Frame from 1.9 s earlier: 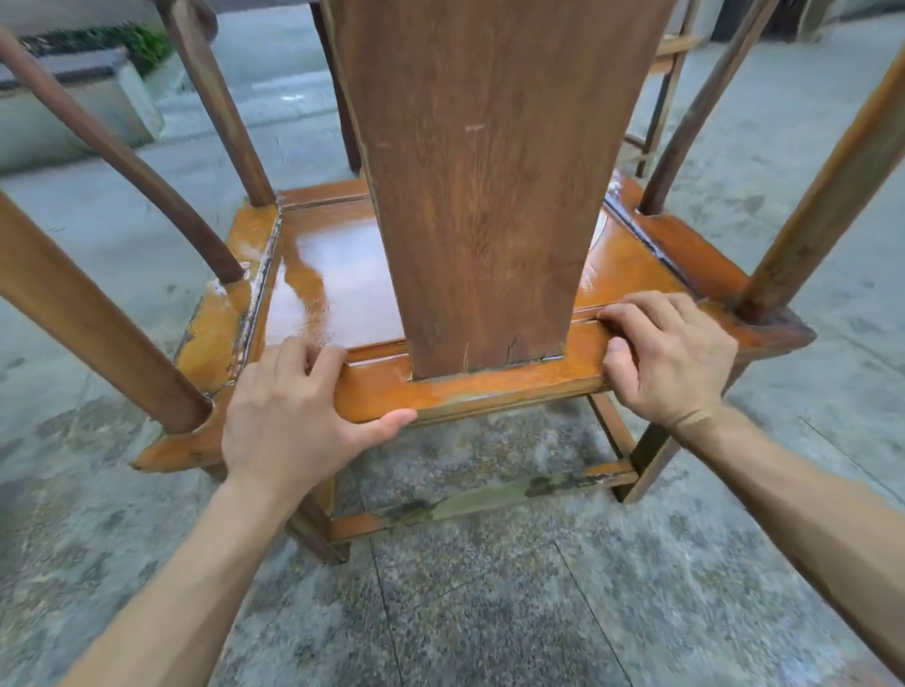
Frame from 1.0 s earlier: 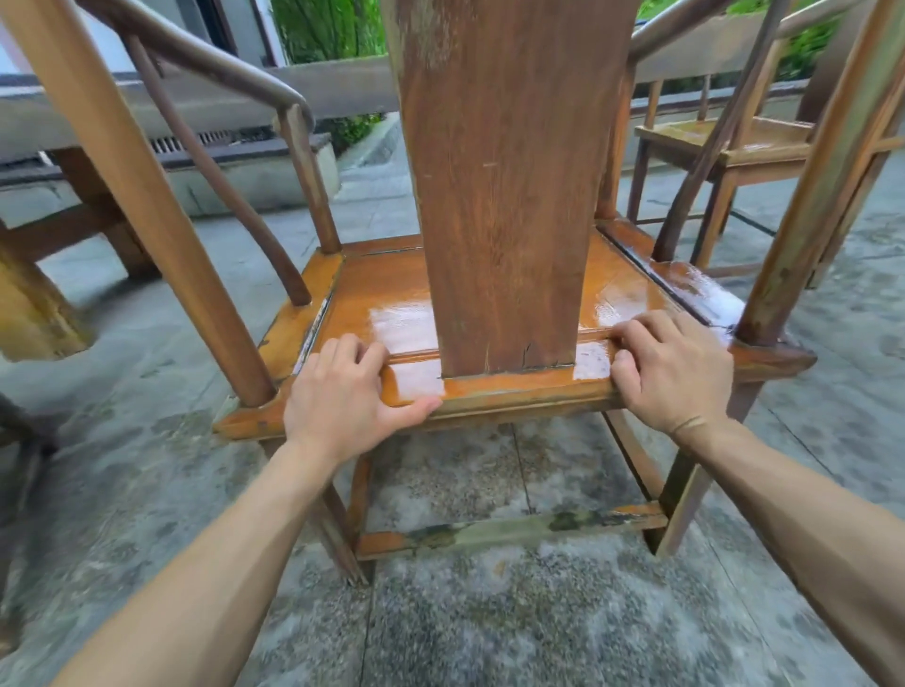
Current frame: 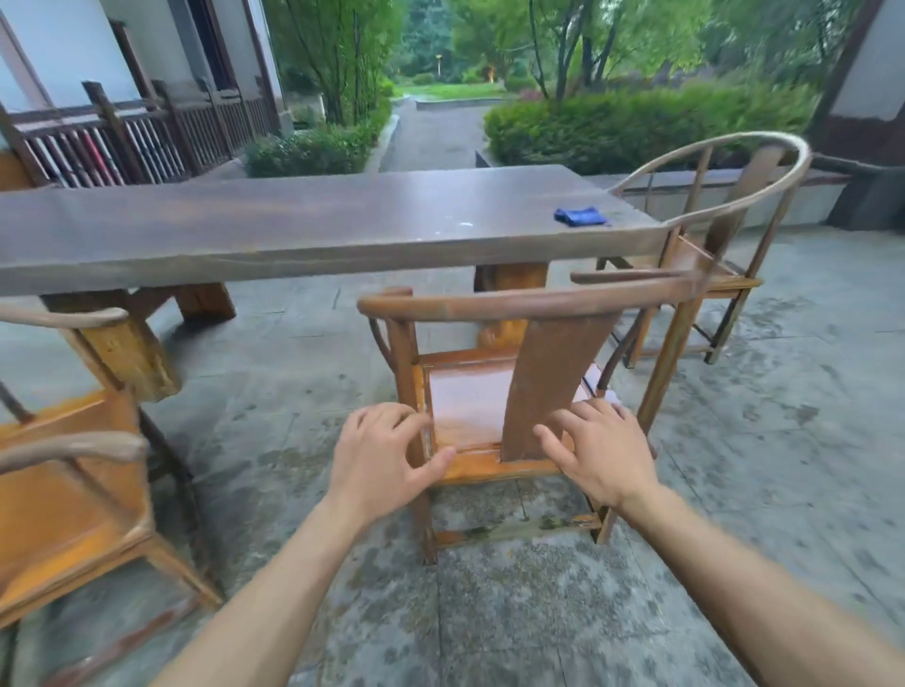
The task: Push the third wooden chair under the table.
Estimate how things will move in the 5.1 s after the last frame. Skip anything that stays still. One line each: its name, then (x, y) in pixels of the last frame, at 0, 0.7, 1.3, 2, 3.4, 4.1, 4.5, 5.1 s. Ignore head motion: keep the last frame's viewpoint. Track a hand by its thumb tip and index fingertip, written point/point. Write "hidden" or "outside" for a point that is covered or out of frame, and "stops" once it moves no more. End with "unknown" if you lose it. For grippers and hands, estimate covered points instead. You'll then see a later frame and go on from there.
left hand: (445, 446)/(424, 429) outside unknown
right hand: (544, 426)/(558, 440) (126, 150)/(249, 159) unknown

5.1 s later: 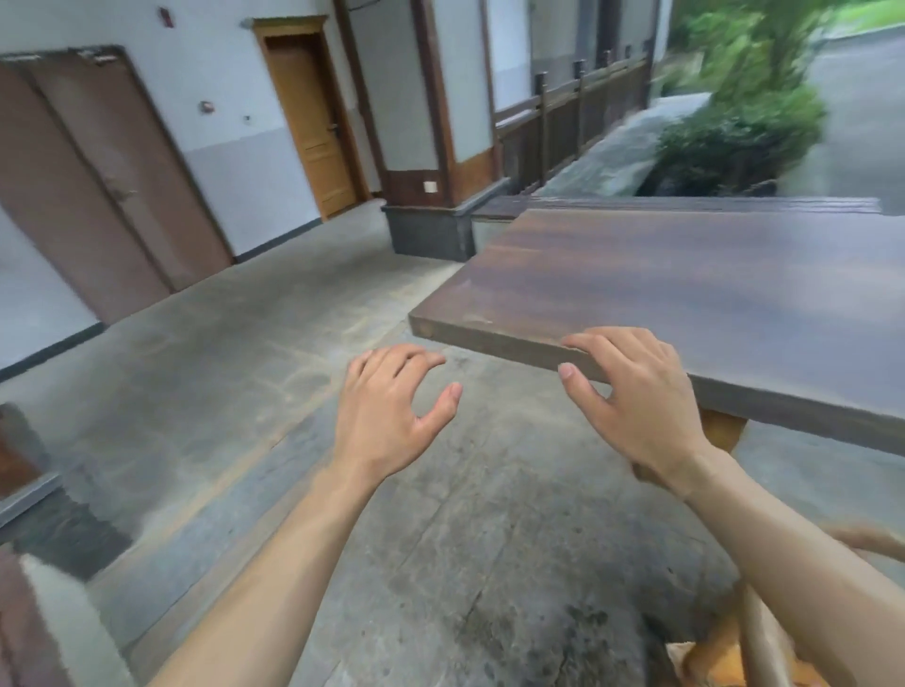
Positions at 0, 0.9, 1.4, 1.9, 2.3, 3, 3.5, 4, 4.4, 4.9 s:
wooden round-back armchair: (764, 644) (764, 644) (764, 644) (764, 644) (764, 644) outside outside outside outside outside
left hand: (458, 377)/(444, 363) (693, 554)/(726, 541) outside outside outside outside outside outside outside outside
right hand: (577, 364)/(578, 348) outside outside outside outside outside outside outside outside outside

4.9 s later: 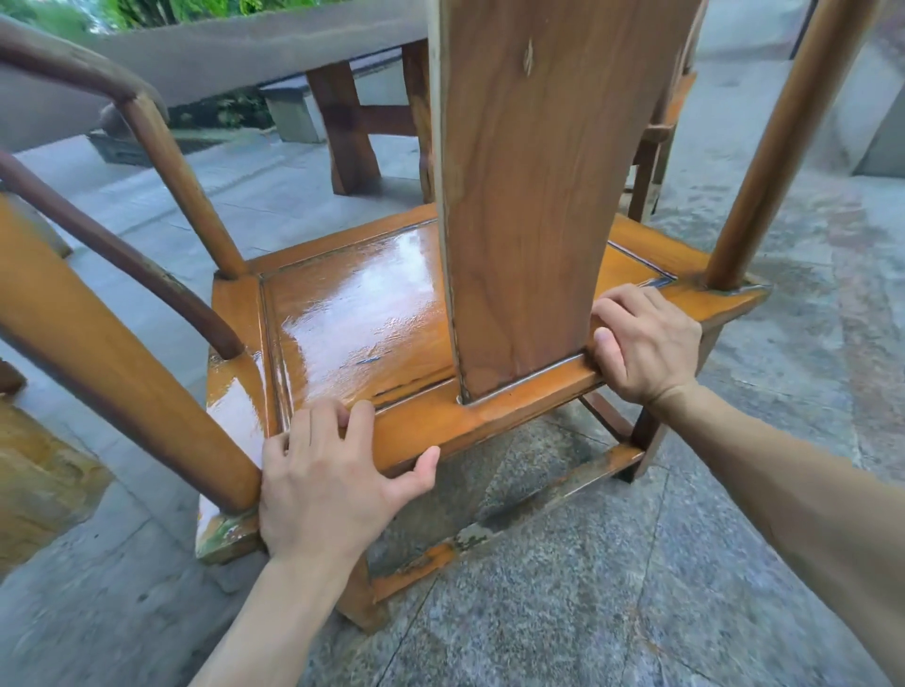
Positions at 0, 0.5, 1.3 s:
wooden round-back armchair: (474, 297) (486, 242) (483, 210)
left hand: (425, 443)/(354, 438) (476, 358)/(411, 360) (509, 303)/(453, 313)
right hand: (601, 321)/(593, 316) (585, 247)/(577, 248) (573, 209)/(562, 211)

